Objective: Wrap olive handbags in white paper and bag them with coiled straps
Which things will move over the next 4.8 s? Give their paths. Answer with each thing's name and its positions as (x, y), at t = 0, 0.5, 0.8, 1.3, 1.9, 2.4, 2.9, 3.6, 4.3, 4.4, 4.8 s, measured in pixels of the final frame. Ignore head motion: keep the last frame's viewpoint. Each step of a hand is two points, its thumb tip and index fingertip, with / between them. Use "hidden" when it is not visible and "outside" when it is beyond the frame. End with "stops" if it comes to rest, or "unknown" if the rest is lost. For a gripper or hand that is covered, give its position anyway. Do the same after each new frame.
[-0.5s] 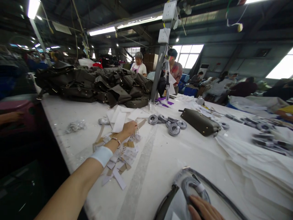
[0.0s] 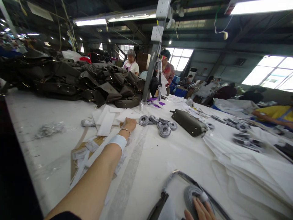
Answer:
coiled strap in plastic wrap: hidden (195, 200) (196, 200) (205, 213) (197, 202) (191, 198) (188, 192) (188, 188) (182, 180) stops
short cardboard strip: hidden (124, 124) (142, 134) (179, 171) outside (211, 212) (202, 208) (195, 191) (189, 177) (189, 176) (188, 167)
long cardboard strip: (133, 131) (136, 136) (138, 139) stops
olive handbag with white paper: (168, 212) (168, 212) (168, 212) (168, 212) (168, 212) (168, 212) (168, 212) (168, 212) outside outside outside
left hand: (137, 126)/(135, 123) (139, 126)/(136, 123) (141, 138)/(142, 137) (188, 159)/(180, 153) (194, 193)/(199, 180) (188, 186)/(203, 180) (187, 180)/(185, 174) (189, 176)/(189, 173) (192, 168)/(182, 173) (191, 168)/(181, 169) (185, 166)/(182, 169)

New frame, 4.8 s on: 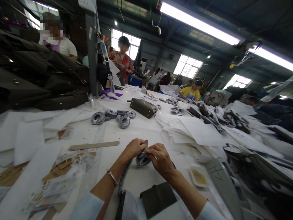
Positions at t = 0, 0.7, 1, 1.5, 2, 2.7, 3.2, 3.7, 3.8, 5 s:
olive handbag with white paper: (156, 204) (160, 200) (159, 194) (171, 189) (172, 187) (161, 200) (161, 201) (160, 200) (159, 200) (166, 205)
left hand: (145, 147)/(143, 150) (147, 150)/(147, 150) (149, 148)/(145, 148) (148, 146)/(148, 146) (147, 148)/(146, 145) (146, 153)/(151, 147) (146, 150)/(149, 148) (146, 151)/(145, 144) (146, 147)/(145, 146) (146, 148)/(142, 146)
right hand: (148, 153)/(145, 154) (151, 156)/(149, 152) (149, 154)/(147, 148) (145, 152)/(148, 148) (145, 150)/(149, 148) (149, 145)/(153, 147) (150, 144)/(149, 146) (147, 149)/(146, 148) (147, 150)/(146, 149) (151, 156)/(149, 152)

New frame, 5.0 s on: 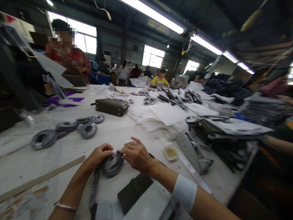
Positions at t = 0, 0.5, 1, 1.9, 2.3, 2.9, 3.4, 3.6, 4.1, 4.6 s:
coiled strap in plastic wrap: (112, 164) (125, 158) (129, 168) (136, 178) (135, 178) (129, 177) (131, 173) (129, 173) (129, 174) (126, 170)
olive handbag with white paper: (137, 202) (141, 200) (145, 207) (154, 210) (153, 211) outside outside outside outside (143, 219)
piece of clear tape: hidden hidden hidden (207, 157) (209, 157) (216, 176) (142, 177) (136, 171) (132, 167) hidden
left hand: (117, 152)/(114, 151) (129, 150)/(124, 147) (136, 168)/(132, 162) (146, 179)/(139, 173) (145, 179)/(138, 173) (135, 179)/(136, 174) (133, 176)/(134, 172) (132, 175)/(133, 171) (131, 175)/(128, 157) (128, 168)/(126, 145)
right hand: (123, 157)/(120, 154) (212, 158)/(212, 162) (209, 158)/(208, 159) (209, 152)/(207, 155) (212, 154)/(212, 151) (216, 171)/(220, 173) (143, 181)/(148, 177) (136, 174)/(142, 172) (139, 168)/(135, 166) (127, 159)/(121, 158)

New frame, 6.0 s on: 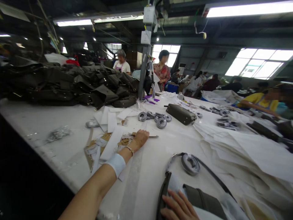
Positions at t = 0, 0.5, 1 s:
left hand: (149, 139)/(148, 135) (142, 131)/(140, 130) (126, 140)/(127, 142)

